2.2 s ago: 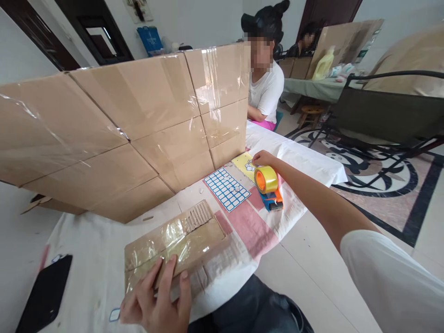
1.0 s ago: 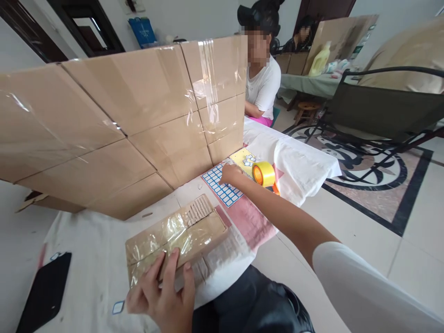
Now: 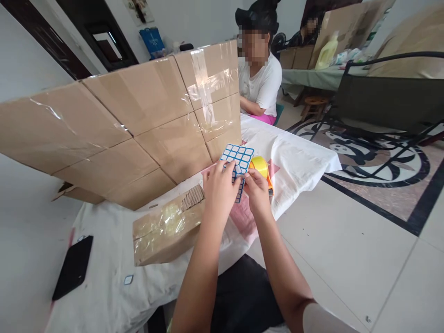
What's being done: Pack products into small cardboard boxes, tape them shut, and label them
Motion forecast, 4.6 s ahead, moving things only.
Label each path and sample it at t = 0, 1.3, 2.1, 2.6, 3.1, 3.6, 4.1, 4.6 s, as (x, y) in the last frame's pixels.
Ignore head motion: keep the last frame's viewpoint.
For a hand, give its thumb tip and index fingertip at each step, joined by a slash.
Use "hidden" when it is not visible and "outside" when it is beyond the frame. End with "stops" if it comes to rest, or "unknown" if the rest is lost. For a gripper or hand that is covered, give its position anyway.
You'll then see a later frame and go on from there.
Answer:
small taped cardboard box with torn patch: (169, 227) (169, 227) (169, 227) (169, 227) (169, 227) (169, 227) (181, 226) (176, 229)
sheet of blue-bordered labels: (237, 166) (239, 184) (238, 185) (229, 181) (233, 183) stops
small white label sticker: hidden hidden hidden (201, 217) (202, 227) (226, 195) (214, 202) (210, 204)
left hand: (238, 176)/(235, 163) (240, 174)/(241, 176) (244, 195)/(246, 194) (202, 220)/(204, 215) (200, 227)/(199, 225) (163, 236)/(158, 230) (132, 262)/(127, 258) (131, 271)/(140, 272)
right hand: (245, 173)/(243, 173) (258, 179)/(254, 182) (246, 179)/(242, 183) (229, 165)/(232, 156) (209, 223)/(209, 226) (225, 198)/(222, 192) (216, 204)/(214, 201) (221, 221)/(211, 207)

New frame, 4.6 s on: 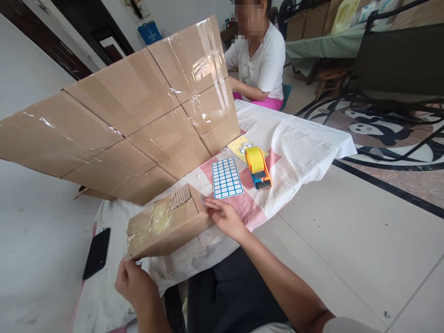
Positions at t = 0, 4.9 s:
left hand: (133, 260)/(141, 261) (136, 252)/(156, 244)

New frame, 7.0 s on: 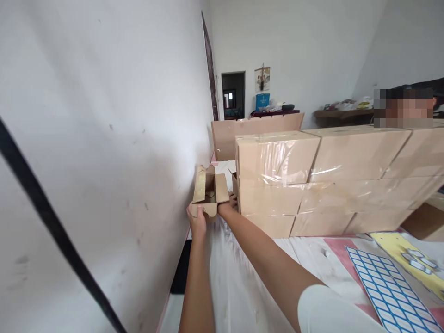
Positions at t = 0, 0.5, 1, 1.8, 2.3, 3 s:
small cardboard box with yellowish taped flaps: (210, 191) (223, 235) (279, 331) (307, 317) (307, 316) (324, 315)
pastel soft pack of wipes: hidden hidden (352, 313) outside (369, 329) (295, 308)
left hand: (198, 202)/(194, 200) (197, 239)/(192, 221) outside/(206, 307) (250, 289)/(235, 256) (261, 258)/(260, 256) (262, 252)/(263, 250)

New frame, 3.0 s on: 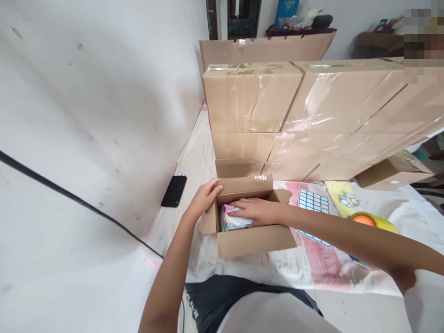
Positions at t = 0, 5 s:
tape dispenser with yellow tape roll: (371, 225) (416, 261)
right hand: (246, 226)/(227, 216) outside/(442, 259)

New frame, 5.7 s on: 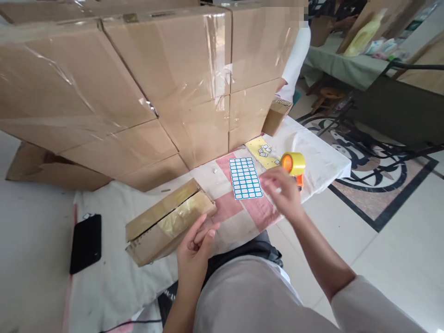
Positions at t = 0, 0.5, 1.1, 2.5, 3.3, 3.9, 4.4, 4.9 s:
small cardboard box with yellowish taped flaps: (170, 222) (170, 222) (161, 223) (174, 225) stops
sheet of blue-bordered labels: (245, 178) (245, 178) (245, 178) (250, 192) (274, 190) (270, 199) (268, 203) (270, 208)
strip of clear tape: hidden (193, 224) (169, 215) hidden hidden hidden hidden hidden
left hand: (213, 227)/(204, 214) (197, 241)/(178, 225) (181, 239)/(177, 225) (251, 204)/(246, 205) (241, 171)/(242, 161) (260, 181)/(248, 171) (257, 193)/(248, 175) (250, 197)/(245, 182)
right hand: (267, 178)/(265, 175) (200, 218)/(202, 224) (165, 205)/(166, 200) (258, 182)/(256, 181) (292, 185)/(283, 184) (289, 193)/(275, 189) (291, 192)/(277, 191) (297, 189)/(286, 200)

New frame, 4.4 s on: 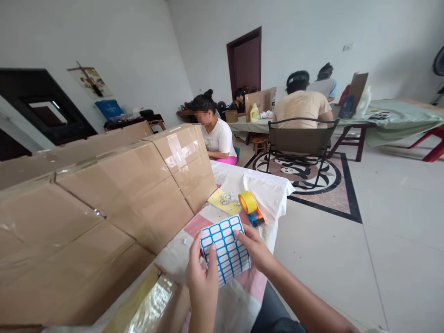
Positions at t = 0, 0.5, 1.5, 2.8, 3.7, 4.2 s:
sheet of blue-bordered labels: (225, 250) (221, 254) (236, 266) (215, 268) (209, 236) (209, 236)
small white label sticker: hidden hidden (226, 241) (208, 254) (191, 288) (188, 280)
left hand: (212, 246)/(201, 232) (205, 254)/(196, 240) (223, 247)/(226, 240) (206, 260)/(213, 252) (191, 297)/(186, 285) (159, 328)/(150, 313)
right hand: (234, 229)/(229, 234) (230, 226)/(234, 239) (230, 247)/(225, 256) (226, 255)/(227, 264) (197, 277)/(201, 286) (193, 276)/(195, 278)

